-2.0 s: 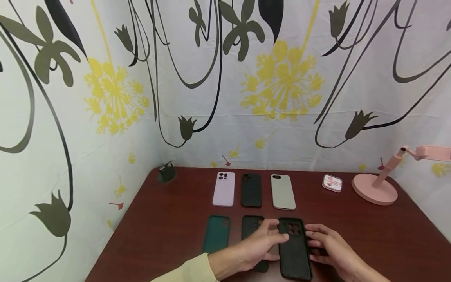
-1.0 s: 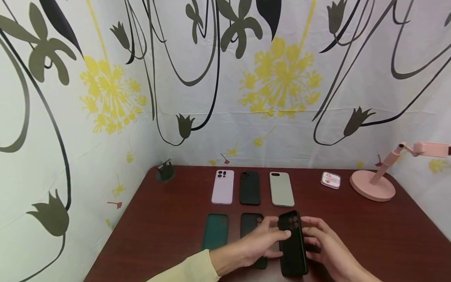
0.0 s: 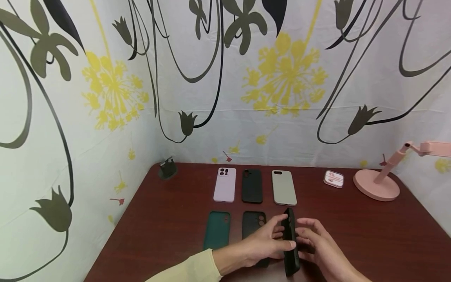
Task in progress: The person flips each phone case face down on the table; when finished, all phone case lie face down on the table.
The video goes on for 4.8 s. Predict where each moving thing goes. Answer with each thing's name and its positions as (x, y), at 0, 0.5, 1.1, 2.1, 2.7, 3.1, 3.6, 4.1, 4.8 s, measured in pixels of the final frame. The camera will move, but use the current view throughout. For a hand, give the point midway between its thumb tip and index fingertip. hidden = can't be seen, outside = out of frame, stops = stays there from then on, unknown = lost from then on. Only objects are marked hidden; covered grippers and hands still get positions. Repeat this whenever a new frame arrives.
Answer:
left hand: (295, 227) (294, 229) (291, 230) (281, 228) (283, 226) (284, 223) (286, 221) (288, 232) (283, 220)
right hand: (303, 222) (298, 228) (297, 233) (300, 229) (308, 227) (308, 230) (308, 228) (307, 231) (302, 223)

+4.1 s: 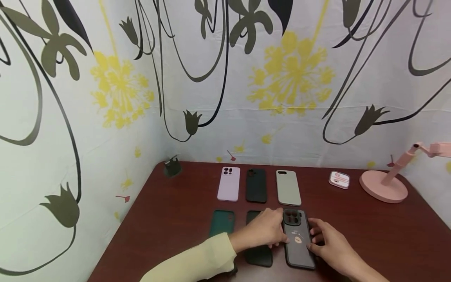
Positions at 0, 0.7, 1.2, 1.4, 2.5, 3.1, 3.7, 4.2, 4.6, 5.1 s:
left hand: (292, 232) (287, 220) (260, 215) (256, 217) (254, 221) (255, 222) (258, 225) (260, 228) (262, 227) (260, 224)
right hand: (311, 232) (306, 223) (286, 225) (280, 223) (273, 226) (277, 224) (278, 218) (275, 218) (271, 219) (265, 221)

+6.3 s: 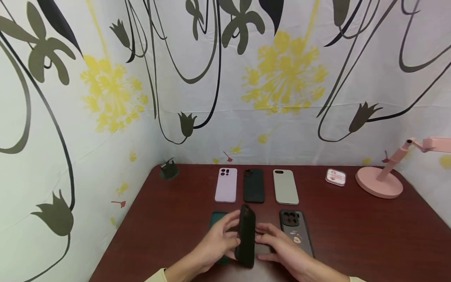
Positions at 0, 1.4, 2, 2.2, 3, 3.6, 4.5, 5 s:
left hand: (245, 224) (248, 229) (250, 232) (250, 232) (248, 230) (219, 218) (216, 225) (220, 223)
right hand: (259, 230) (270, 220) (269, 224) (269, 224) (266, 223) (245, 228) (231, 234) (233, 230)

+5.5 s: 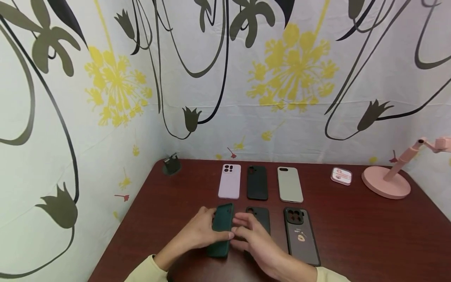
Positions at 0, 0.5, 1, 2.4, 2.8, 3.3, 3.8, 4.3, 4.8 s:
left hand: (228, 222) (229, 220) (233, 220) (229, 218) (224, 216) (219, 212) (219, 215) (222, 219) (221, 220)

